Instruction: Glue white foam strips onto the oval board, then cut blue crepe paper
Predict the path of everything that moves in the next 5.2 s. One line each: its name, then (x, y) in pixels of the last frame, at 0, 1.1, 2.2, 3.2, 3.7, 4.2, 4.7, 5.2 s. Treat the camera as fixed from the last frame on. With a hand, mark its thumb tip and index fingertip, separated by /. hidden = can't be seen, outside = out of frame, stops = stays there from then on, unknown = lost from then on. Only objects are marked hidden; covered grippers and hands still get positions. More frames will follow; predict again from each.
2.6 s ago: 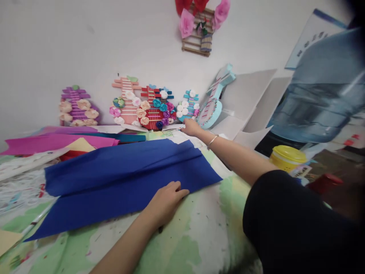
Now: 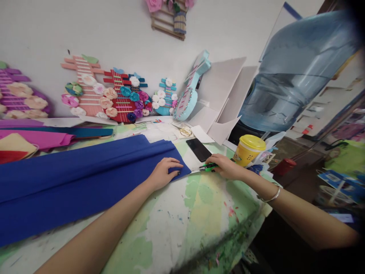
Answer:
blue crepe paper sheet: (97, 177) (105, 176) (106, 177) (106, 175) (103, 177) stops
green utility knife: (211, 167) (208, 161) (203, 163) (207, 166) (206, 169) (210, 171) (211, 175) (216, 175)
left hand: (178, 172)/(184, 168) (180, 176)/(176, 178) (179, 168)/(182, 158) (185, 180)/(190, 168) (175, 172)/(188, 171) (174, 172)/(189, 171) (168, 177)/(190, 172) (168, 176)/(190, 172)
right hand: (216, 168)/(206, 166) (212, 164)/(206, 161) (207, 166)/(197, 162) (214, 165)/(202, 164) (212, 169)/(200, 166) (216, 171)/(204, 169) (217, 175)/(206, 173) (223, 175)/(212, 173)

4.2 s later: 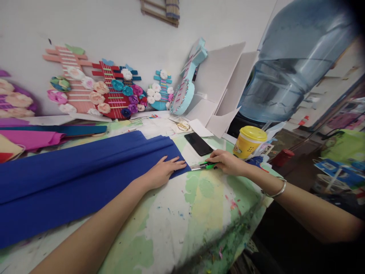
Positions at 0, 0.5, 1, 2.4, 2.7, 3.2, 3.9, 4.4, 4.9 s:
green utility knife: (210, 165) (212, 168) (217, 168) (205, 167) (206, 169) (203, 165) (204, 166) (207, 166) (200, 167)
left hand: (173, 168)/(188, 166) (167, 173)/(190, 167) (167, 172)/(190, 166) (171, 167)/(186, 166) (171, 168)/(187, 167) (171, 167)/(186, 165) (172, 167)/(186, 166) (170, 167)/(186, 164) (168, 166)/(183, 164)
right hand: (216, 164)/(204, 163) (218, 169)/(206, 167) (224, 169)/(212, 166) (210, 167)/(198, 164) (211, 169)/(200, 166) (210, 164)/(198, 162) (211, 167)/(199, 164) (213, 165)/(202, 163) (205, 166)/(193, 164)

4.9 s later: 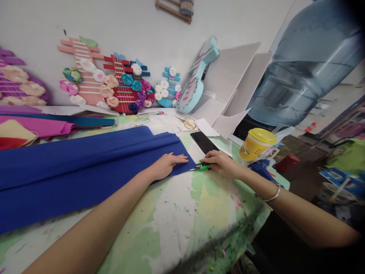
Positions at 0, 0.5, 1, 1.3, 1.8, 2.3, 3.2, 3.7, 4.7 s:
green utility knife: (206, 166) (210, 166) (204, 167) (203, 166) (207, 171) (199, 170) (195, 172) (199, 174) (195, 175)
right hand: (211, 165)/(199, 163) (217, 166)/(204, 163) (210, 166)/(198, 163) (209, 165)/(197, 162) (213, 169)/(201, 166) (203, 168)/(193, 166) (198, 171)/(188, 169) (204, 173)/(192, 170) (200, 175)/(189, 172)

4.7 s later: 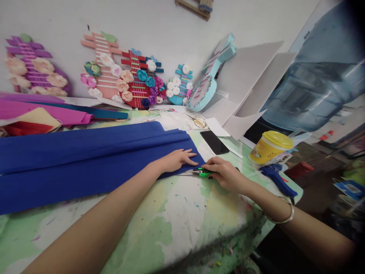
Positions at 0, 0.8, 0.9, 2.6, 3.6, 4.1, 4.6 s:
blue crepe paper sheet: (115, 155) (115, 156) (115, 156) (119, 153) (139, 150) (135, 155) (130, 161)
green utility knife: (205, 173) (201, 177) (200, 175) (206, 179) (204, 174) (210, 166) (206, 165)
left hand: (188, 161)/(199, 166) (185, 161)/(199, 165) (183, 161)/(199, 165) (180, 148)/(191, 150) (74, 158)/(59, 159) unknown
right hand: (211, 174)/(199, 169) (208, 177)/(195, 172) (206, 177)/(193, 171) (193, 138)/(195, 139) (215, 176)/(211, 173) (223, 168)/(215, 164) (217, 166)/(209, 161)

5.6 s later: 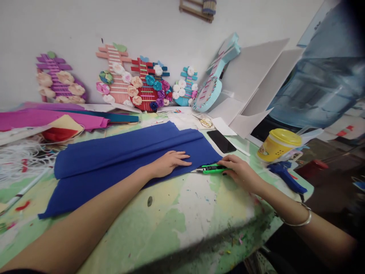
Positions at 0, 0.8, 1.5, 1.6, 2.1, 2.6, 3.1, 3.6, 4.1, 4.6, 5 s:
green utility knife: (213, 169) (212, 170) (210, 170) (211, 170) (208, 168) (204, 172) (204, 171) (201, 170) (201, 173) (196, 173) (197, 173)
left hand: (181, 162)/(192, 165) (181, 175)/(191, 167) unknown
right hand: (225, 169)/(216, 165) (223, 170)/(213, 166) (222, 170)/(211, 166) (224, 170)/(213, 166) (219, 168)/(209, 164) (216, 172)/(207, 168) (215, 171)/(206, 166) (213, 169)/(203, 165) (214, 172)/(203, 168) (208, 172)/(196, 169) (210, 172)/(200, 169)

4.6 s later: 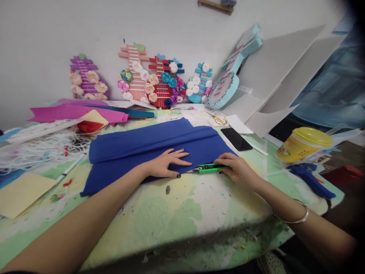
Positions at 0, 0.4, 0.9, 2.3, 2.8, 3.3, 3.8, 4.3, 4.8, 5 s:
blue crepe paper sheet: (160, 147) (160, 147) (163, 147) (170, 149) stops

